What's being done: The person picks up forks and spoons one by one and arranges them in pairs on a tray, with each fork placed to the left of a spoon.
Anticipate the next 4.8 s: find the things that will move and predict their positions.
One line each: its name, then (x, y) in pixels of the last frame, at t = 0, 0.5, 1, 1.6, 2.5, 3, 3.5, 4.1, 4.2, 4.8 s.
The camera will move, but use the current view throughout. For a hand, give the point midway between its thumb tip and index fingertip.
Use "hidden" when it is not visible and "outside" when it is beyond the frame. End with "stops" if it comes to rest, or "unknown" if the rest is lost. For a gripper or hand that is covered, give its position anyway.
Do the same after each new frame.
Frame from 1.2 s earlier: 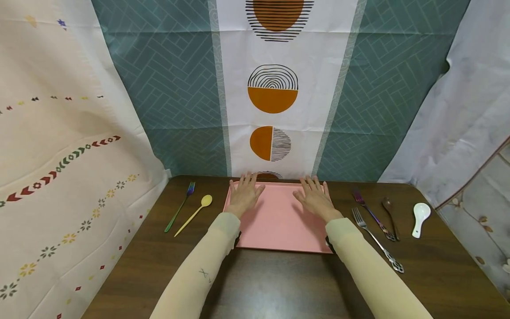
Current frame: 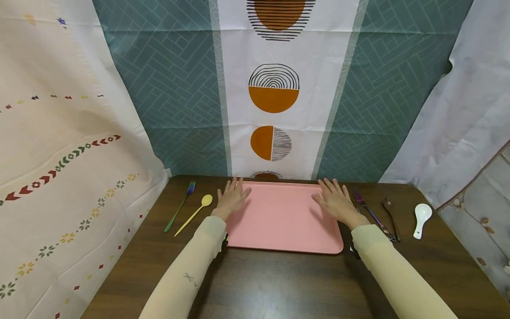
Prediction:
left hand: (243, 183) (238, 185) (234, 185) (231, 188) (227, 193) (226, 196) (226, 198) stops
right hand: (315, 187) (324, 189) (331, 191) (341, 194) (361, 218) (364, 228) stops

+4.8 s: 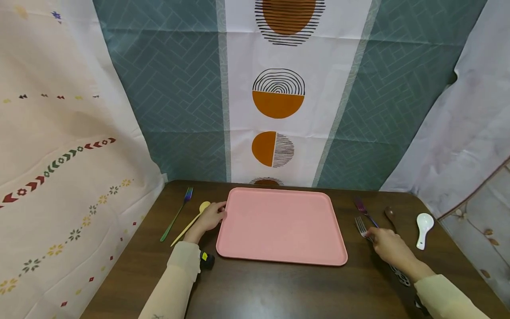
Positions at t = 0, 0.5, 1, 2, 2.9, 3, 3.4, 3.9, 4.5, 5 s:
ornate silver fork: (382, 252) (382, 250) (378, 243) (358, 225) (327, 220) (323, 219) (317, 217) (307, 216) (295, 215) (286, 215)
right hand: (369, 239) (370, 238) (368, 231) (347, 213) (317, 207) (313, 206) (307, 205) (297, 204) (286, 206) (277, 206)

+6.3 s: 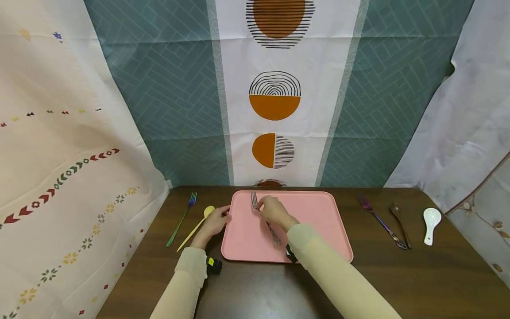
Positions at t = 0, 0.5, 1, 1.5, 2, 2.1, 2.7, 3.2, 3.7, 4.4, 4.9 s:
ornate silver fork: (265, 221) (260, 222) (256, 223) (249, 224) (244, 224) stops
right hand: (257, 211) (251, 212) (247, 214) (246, 217) (244, 216) (243, 216) (242, 215) (242, 215) (239, 217) (247, 209) (264, 205)

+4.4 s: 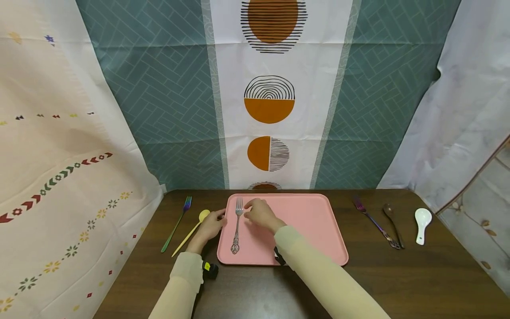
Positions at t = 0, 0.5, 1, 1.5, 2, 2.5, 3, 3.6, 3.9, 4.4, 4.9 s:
right hand: (242, 212) (259, 208) (273, 204) (283, 201) (295, 199) (308, 196) (325, 196) (335, 197) (345, 196) (360, 196) (381, 200)

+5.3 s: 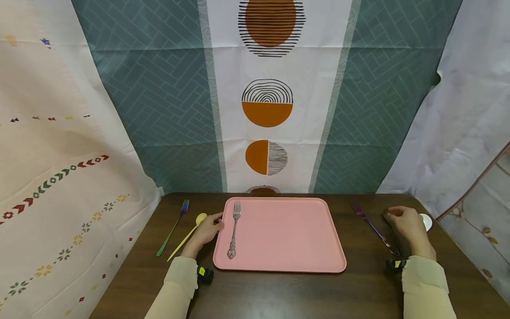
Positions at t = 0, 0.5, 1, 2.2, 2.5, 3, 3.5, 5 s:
dark brown wooden spoon: (394, 231) (395, 231) (395, 231) (393, 226) (389, 224) (375, 224) (370, 221) (332, 217)
right hand: (387, 212) (389, 221) (392, 224) (392, 219) (382, 214) (367, 213) (361, 212) (320, 207)

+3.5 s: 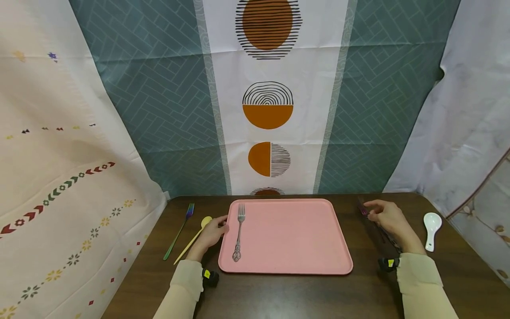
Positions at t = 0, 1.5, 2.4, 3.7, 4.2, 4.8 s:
dark brown wooden spoon: (375, 222) (335, 218) (319, 214) (297, 219) (291, 220) (280, 223)
right hand: (366, 212) (324, 208) (310, 208) (289, 215) (282, 217) (273, 220)

